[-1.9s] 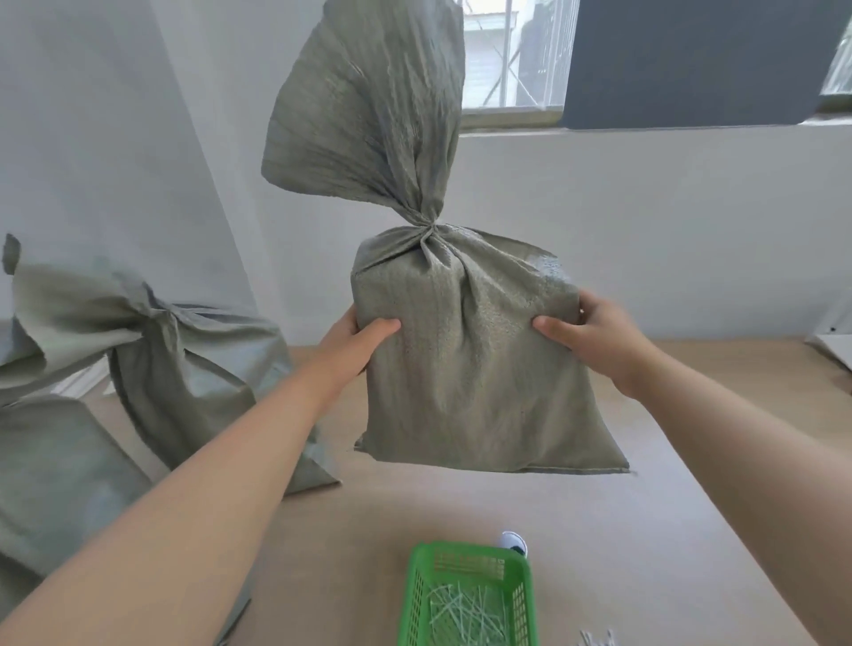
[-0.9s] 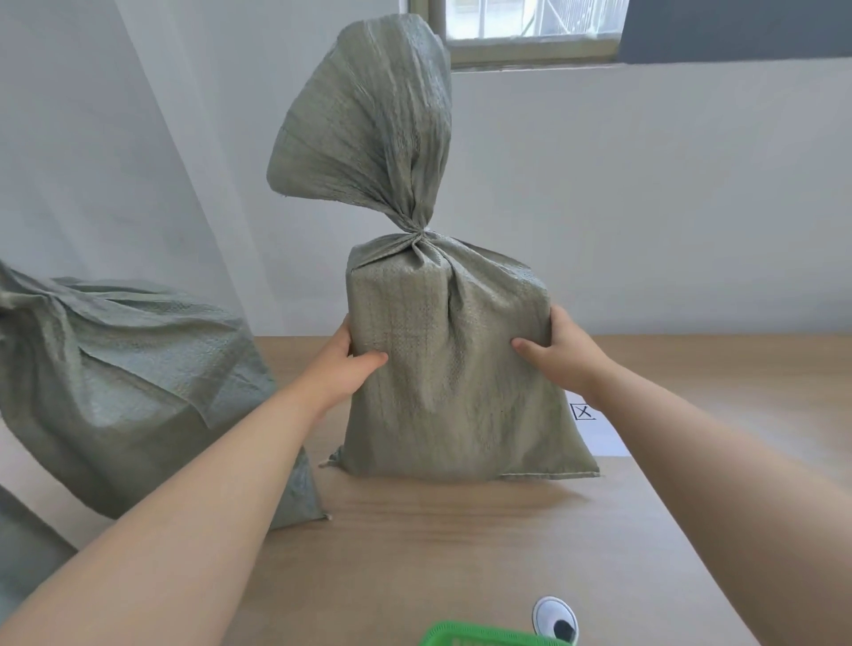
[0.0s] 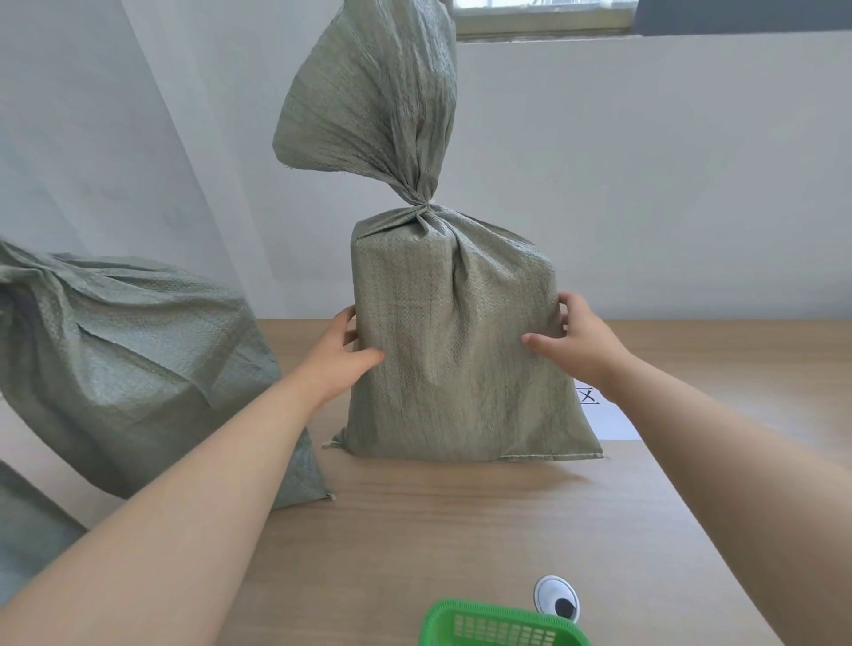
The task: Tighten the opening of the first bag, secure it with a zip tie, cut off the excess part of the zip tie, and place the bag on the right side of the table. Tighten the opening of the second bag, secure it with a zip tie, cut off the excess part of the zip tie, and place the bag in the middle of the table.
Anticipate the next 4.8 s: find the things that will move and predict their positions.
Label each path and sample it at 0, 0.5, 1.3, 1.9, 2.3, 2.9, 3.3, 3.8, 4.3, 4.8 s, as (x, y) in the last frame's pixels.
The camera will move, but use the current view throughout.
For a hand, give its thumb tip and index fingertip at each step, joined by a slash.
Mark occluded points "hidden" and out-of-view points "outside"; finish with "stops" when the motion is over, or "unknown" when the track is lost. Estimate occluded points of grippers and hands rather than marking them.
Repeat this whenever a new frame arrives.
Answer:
gray-green woven sack with ruffled top: (27, 526) (27, 526) (27, 526) (27, 526) (27, 526) (39, 545) (2, 600) outside outside outside
left hand: (380, 354)/(361, 308) (359, 387)/(329, 323) unknown
right hand: (521, 338)/(548, 301) (535, 358)/(578, 298) unknown

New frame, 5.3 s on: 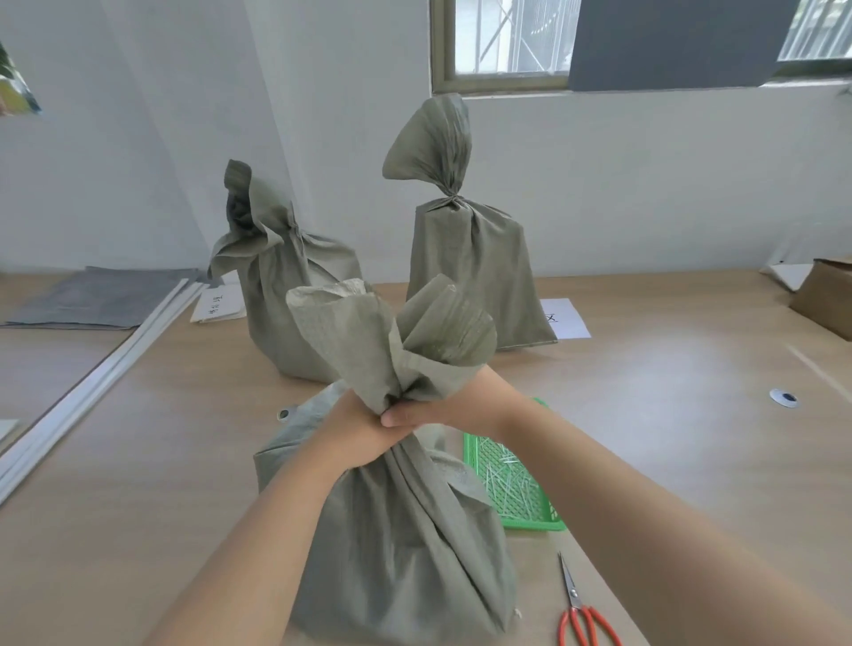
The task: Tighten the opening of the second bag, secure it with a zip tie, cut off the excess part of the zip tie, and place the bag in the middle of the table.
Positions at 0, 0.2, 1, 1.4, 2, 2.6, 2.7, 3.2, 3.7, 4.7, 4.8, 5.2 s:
gray-green woven sack with ruffled top: (397, 499) (406, 502) (411, 491) (413, 479) (419, 470) (416, 470) (416, 470) (413, 473) (409, 480) (405, 482) (403, 483) (399, 484)
white zip tie: hidden hidden hidden hidden hidden hidden hidden hidden (576, 468) (424, 376) (421, 377) (408, 382)
left hand: (428, 408)/(422, 389) (446, 405)/(430, 402) (447, 387)/(434, 373) (460, 383)/(450, 370) (460, 383)/(453, 374) (457, 385)/(451, 377) (456, 386)/(449, 379) (453, 386)/(445, 367) (445, 391)/(422, 409) (419, 398)/(418, 390) (416, 402)/(414, 398) (415, 404)/(417, 386)
right hand: (386, 419)/(382, 373) (385, 399)/(383, 355) (503, 393)/(500, 374) (592, 485)/(596, 475) (615, 529)/(613, 535) (606, 528)/(611, 535) (604, 525)/(611, 535) (598, 511)/(603, 516) (581, 461)/(580, 462) (436, 374)/(435, 365) (429, 374)/(430, 367) (400, 368)/(404, 371)

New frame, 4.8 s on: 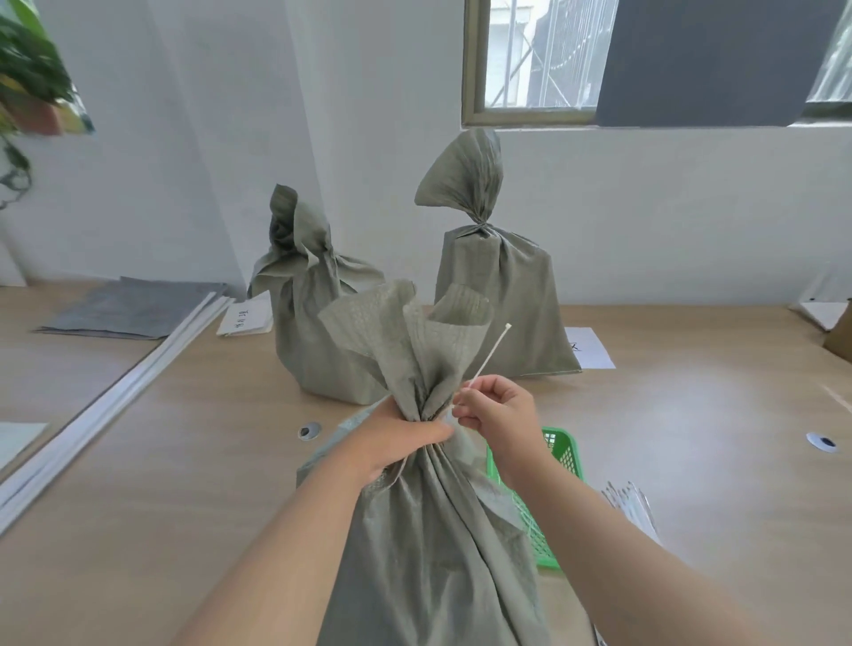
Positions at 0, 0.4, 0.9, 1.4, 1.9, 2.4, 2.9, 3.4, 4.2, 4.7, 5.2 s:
gray-green woven sack with ruffled top: (433, 513) (423, 514) (389, 514) (390, 524) (391, 524) (388, 521) (390, 519) (390, 519) (395, 520) (394, 521) (387, 520)
white zip tie: (455, 405) (443, 409) (413, 412) (419, 422) (421, 422) (416, 415) (418, 419) (413, 418) (414, 429) (413, 423) (408, 420)
left hand: (452, 431)/(452, 426) (451, 432)/(453, 414) (411, 429)/(418, 418) (419, 439)/(428, 425) (420, 435)/(422, 424) (412, 423)/(403, 424) (418, 419)/(400, 414) (415, 421)/(388, 410) (416, 435)/(388, 417) (421, 437)/(402, 404) (422, 440)/(409, 412)
right hand: (463, 402)/(465, 394) (436, 395)/(439, 397) (409, 421)/(413, 416) (421, 419)/(420, 424) (417, 426)/(416, 426) (429, 412)/(423, 414) (418, 420)/(412, 428) (417, 424)/(419, 425) (420, 425)/(415, 433) (420, 427)/(407, 434) (424, 423)/(414, 430)

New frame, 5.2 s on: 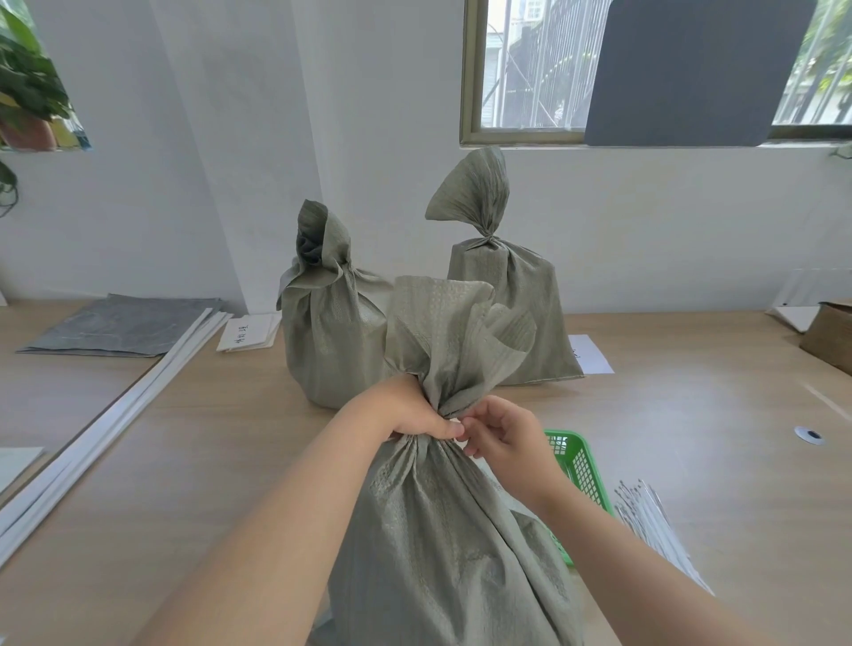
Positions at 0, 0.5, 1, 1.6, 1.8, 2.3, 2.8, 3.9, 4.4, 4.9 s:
left hand: (474, 439)/(450, 416) (454, 425)/(453, 416) (452, 430)/(449, 428) (449, 438)/(458, 433) (448, 439)/(462, 422) (458, 438)/(457, 425) (453, 441)/(456, 424) (450, 442)/(460, 431) (450, 440)/(454, 430) (452, 443)/(453, 431)
right hand: (470, 424)/(463, 431) (442, 457)/(455, 457) (408, 461)/(453, 451) (438, 431)/(457, 449) (439, 426)/(464, 449) (454, 425)/(482, 452) (462, 440)/(455, 434) (454, 434)/(451, 430) stops

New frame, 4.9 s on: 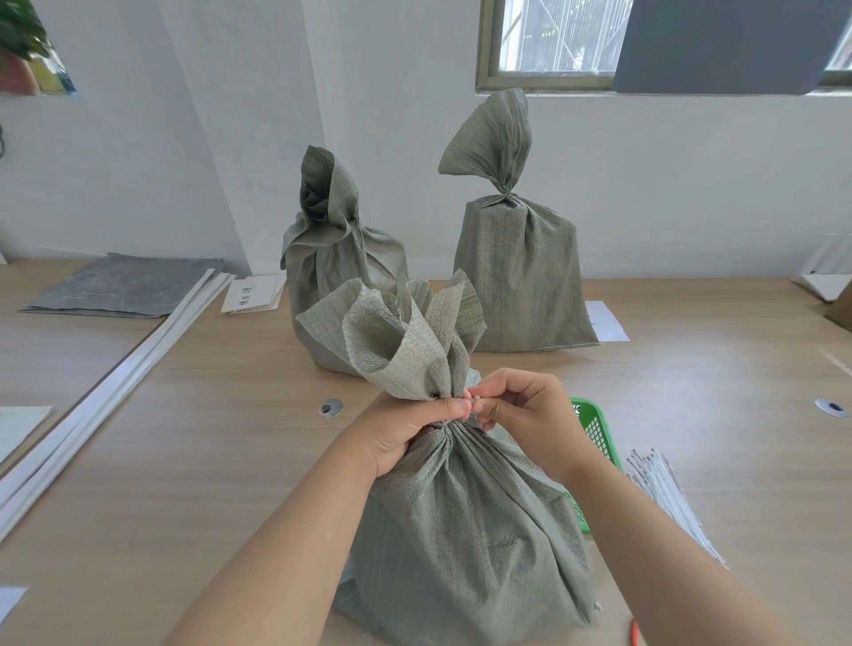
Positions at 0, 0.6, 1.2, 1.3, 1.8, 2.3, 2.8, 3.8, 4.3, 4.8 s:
right hand: (472, 404)/(470, 399) (474, 408)/(473, 403) (474, 411)/(471, 405) (477, 409)/(472, 405) (481, 406)/(478, 403) (484, 406)/(482, 407) (483, 413)/(480, 412) stops

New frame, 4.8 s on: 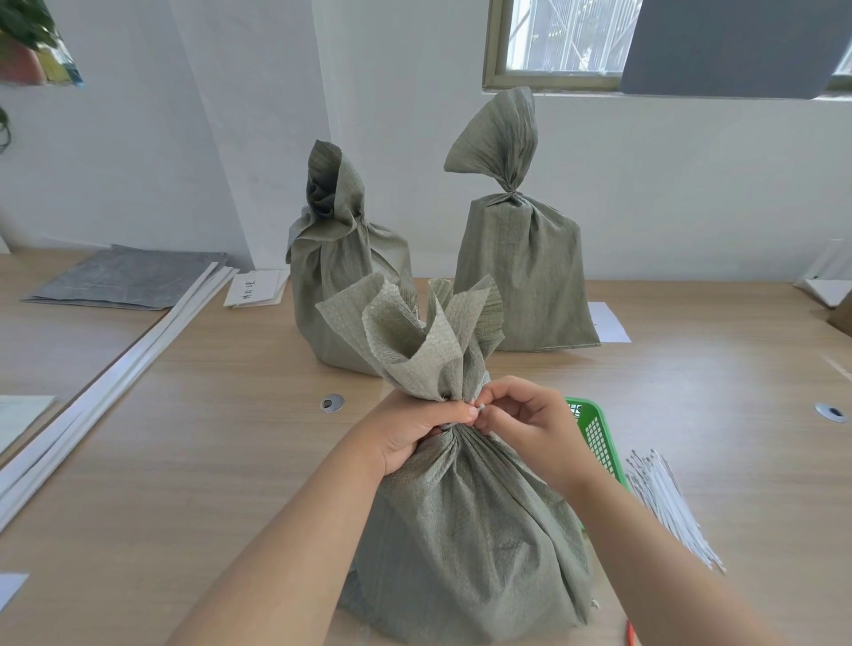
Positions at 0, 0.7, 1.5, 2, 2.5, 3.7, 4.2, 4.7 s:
left hand: (474, 420)/(480, 406) (481, 419)/(484, 399) (483, 418)/(481, 397) (478, 420)/(477, 413) (478, 423)/(478, 411) (482, 420)/(481, 403) (488, 415)/(484, 387) (488, 419)/(484, 403)
right hand: (484, 414)/(481, 411) (479, 413)/(477, 411) (482, 405)/(484, 415) (491, 413)/(490, 421) (481, 417)/(481, 421) (497, 415)/(527, 421) (492, 414)/(504, 417) (505, 414)/(538, 425)

